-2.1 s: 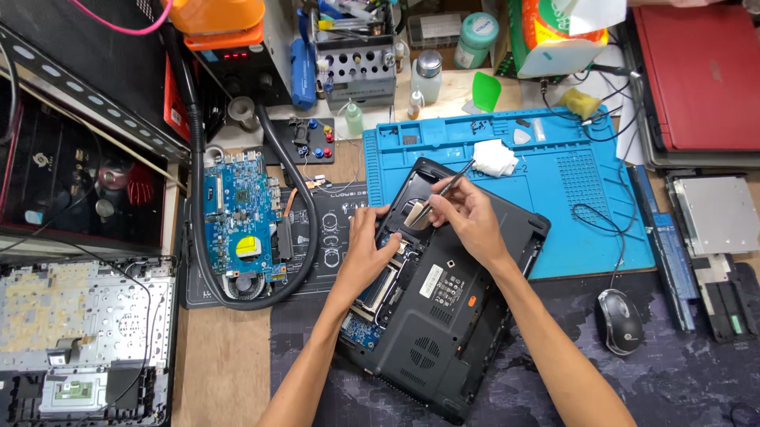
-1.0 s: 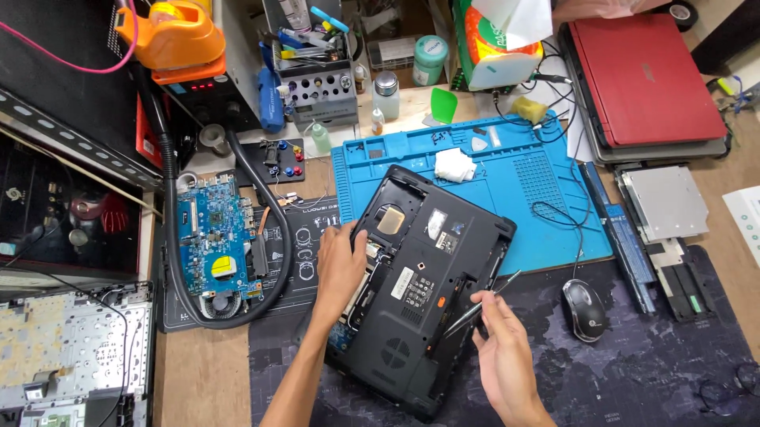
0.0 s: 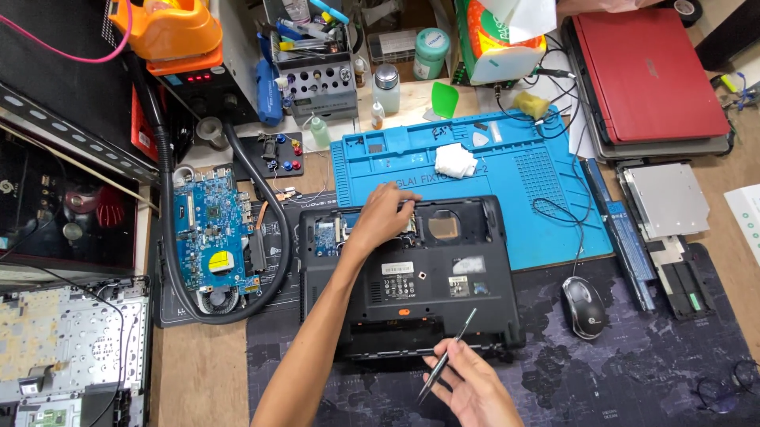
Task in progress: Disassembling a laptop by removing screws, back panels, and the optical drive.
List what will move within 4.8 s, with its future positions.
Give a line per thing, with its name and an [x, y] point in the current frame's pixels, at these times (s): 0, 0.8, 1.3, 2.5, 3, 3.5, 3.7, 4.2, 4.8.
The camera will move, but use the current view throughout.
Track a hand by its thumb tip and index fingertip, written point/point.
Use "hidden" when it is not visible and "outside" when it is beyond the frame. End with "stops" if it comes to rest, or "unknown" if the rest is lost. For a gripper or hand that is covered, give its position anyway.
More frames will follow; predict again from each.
thin metal pry tool: [448, 355] [396, 253] [393, 232] [351, 91] hidden hidden hidden hidden hidden
left hand: [410, 201]/[421, 199] [395, 243]/[390, 254] [377, 258]/[375, 247] [315, 222]/[322, 203] [312, 222]/[321, 204] [313, 236]/[314, 208] [317, 260]/[313, 227] [316, 267]/[314, 236] [317, 268]/[321, 242]
right hand: [453, 343]/[441, 351] [405, 269]/[383, 269] [409, 215]/[405, 211] [333, 80]/[331, 81] [353, 124]/[347, 83] [465, 247]/[477, 214] [482, 256]/[499, 223] [468, 256]/[487, 219] [399, 259]/[399, 245]

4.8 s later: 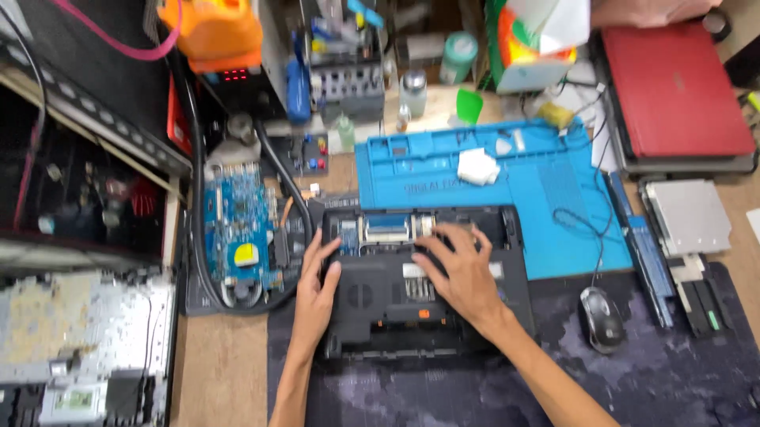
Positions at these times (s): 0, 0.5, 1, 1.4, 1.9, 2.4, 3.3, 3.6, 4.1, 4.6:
left hand: [337, 264]/[342, 240] [338, 265]/[346, 242] [352, 260]/[367, 244] [352, 257]/[361, 245] [353, 258]/[350, 248] [344, 235]/[348, 210] [332, 274]/[323, 242] [344, 281]/[323, 251] [331, 269]/[318, 244] [367, 266]/[356, 239]
right hand: [416, 259]/[417, 246] [416, 255]/[412, 244] [410, 254]/[402, 246] [400, 256]/[390, 245] [391, 256]/[376, 246] [374, 253]/[363, 246] [401, 307]/[391, 272] [476, 271]/[512, 237] [505, 268]/[530, 239] [474, 270]/[486, 242]

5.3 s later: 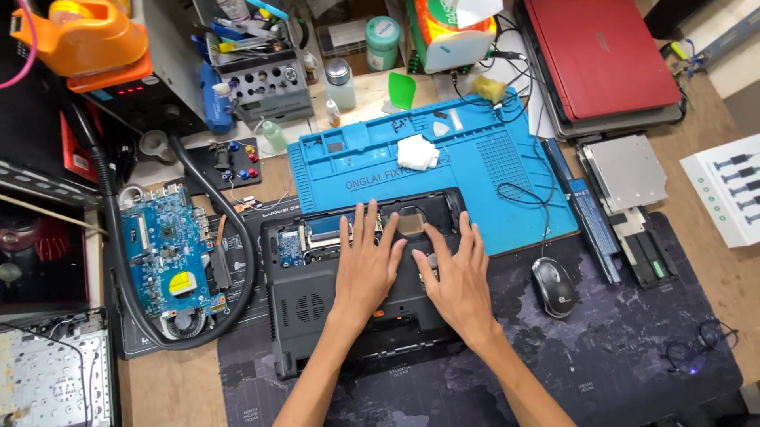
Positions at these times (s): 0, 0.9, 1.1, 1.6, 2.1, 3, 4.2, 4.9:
black laptop back panel: [633, 225] [637, 224] [634, 219] [598, 219] [442, 233] [353, 228] [360, 229] [358, 220]
left hand: [407, 242]/[398, 216] [459, 235]/[444, 200] [457, 235]/[444, 203] [443, 226]/[436, 197] [368, 230]/[372, 218] [294, 265]/[275, 235] [289, 261]/[283, 234] [277, 246]/[274, 224]
right hand: [416, 256]/[426, 229] [578, 166]/[579, 161] [574, 171]/[573, 167] [532, 179]/[525, 173] [397, 266]/[395, 188] [359, 256]/[351, 225] [371, 247]/[362, 220] [370, 231]/[365, 216]

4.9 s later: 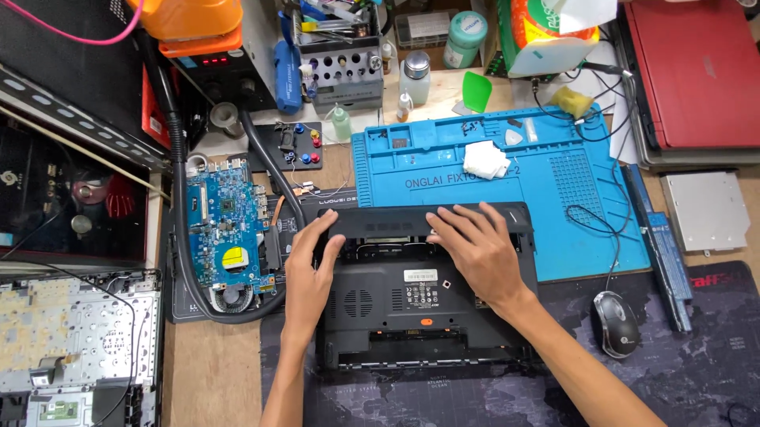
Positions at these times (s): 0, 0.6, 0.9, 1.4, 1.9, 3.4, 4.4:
left hand: [340, 237]/[337, 214] [339, 215]/[338, 206] [344, 230]/[343, 212] [349, 257]/[345, 228] [345, 253]/[335, 221] [420, 247]/[428, 218] [424, 364]/[453, 370]
right hand: [432, 235]/[429, 219] [483, 216]/[470, 208] [478, 234]/[464, 224] [472, 254]/[458, 240] [471, 254]/[457, 240] [449, 282]/[477, 241] [411, 227]/[423, 209]

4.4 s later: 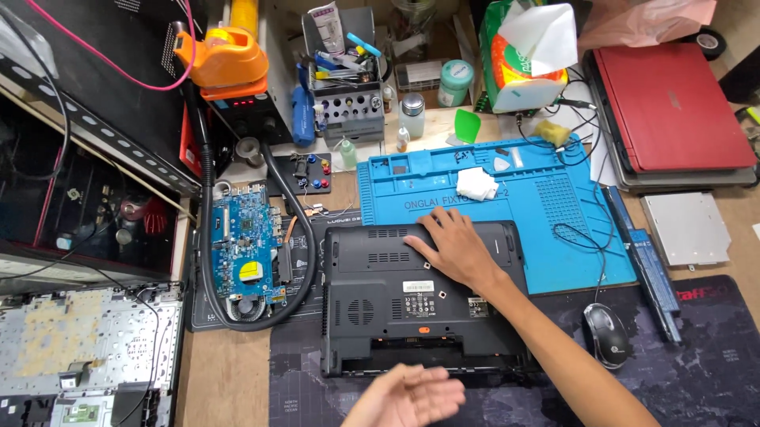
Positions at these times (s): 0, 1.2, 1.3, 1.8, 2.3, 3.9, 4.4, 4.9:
black laptop: [424, 298] [409, 294] [410, 300] [418, 275] [417, 266] stops
black laptop back panel: [423, 249] [466, 296] [458, 323] [423, 322] [418, 310] stops
dark blue precision screwdriver: hidden hidden hidden hidden hidden hidden [330, 125] [296, 131]
left hand: [421, 368]/[449, 375] [334, 276]/[334, 288] [341, 248]/[336, 262] [412, 198]/[407, 204] [414, 199]/[413, 198] [346, 167]/[348, 166] [335, 126]/[325, 118] [308, 131]/[301, 120]
right hand: [409, 242]/[420, 227] [475, 276]/[476, 277] [474, 311]/[469, 302] [443, 357]/[433, 351] [437, 341]/[419, 340] unknown

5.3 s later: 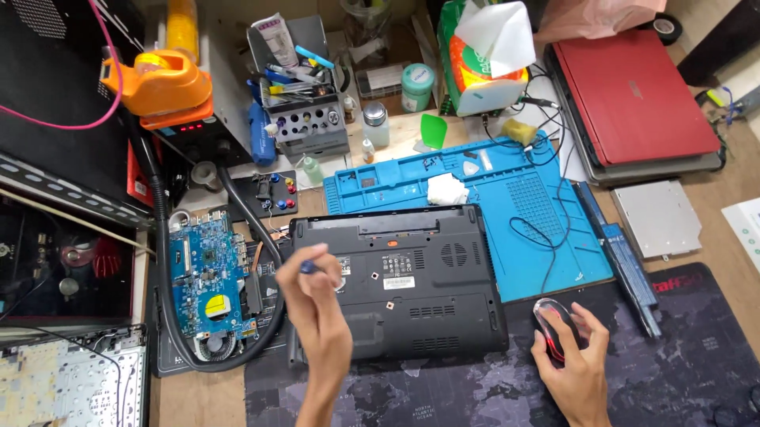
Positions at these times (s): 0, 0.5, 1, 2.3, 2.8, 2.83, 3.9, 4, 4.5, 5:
dark blue precision screwdriver: [310, 268] [354, 282] [357, 274] [377, 281] [393, 282] [393, 282] [485, 279] [488, 282] [482, 278] [454, 247]
black wired mouse: [556, 330] [561, 330] [562, 329] [561, 330] [575, 329] [575, 329] [567, 334] stops
left hand: [319, 275]/[321, 251] [361, 300]/[371, 268] [360, 292]/[371, 260] [377, 291]/[384, 266] [381, 299]/[390, 271] [381, 300]/[391, 272] [312, 321]/[306, 297] [302, 329]/[296, 305] [290, 328]/[287, 308] [340, 216]/[339, 213]
right hand: [540, 338]/[544, 314] [545, 338]/[547, 313] [545, 338]/[550, 310] [541, 338]/[545, 313] [554, 334]/[563, 311] [554, 334]/[563, 311] [516, 276]/[505, 273] [521, 276]/[508, 274] [518, 271]/[506, 269] [486, 247]/[479, 239]

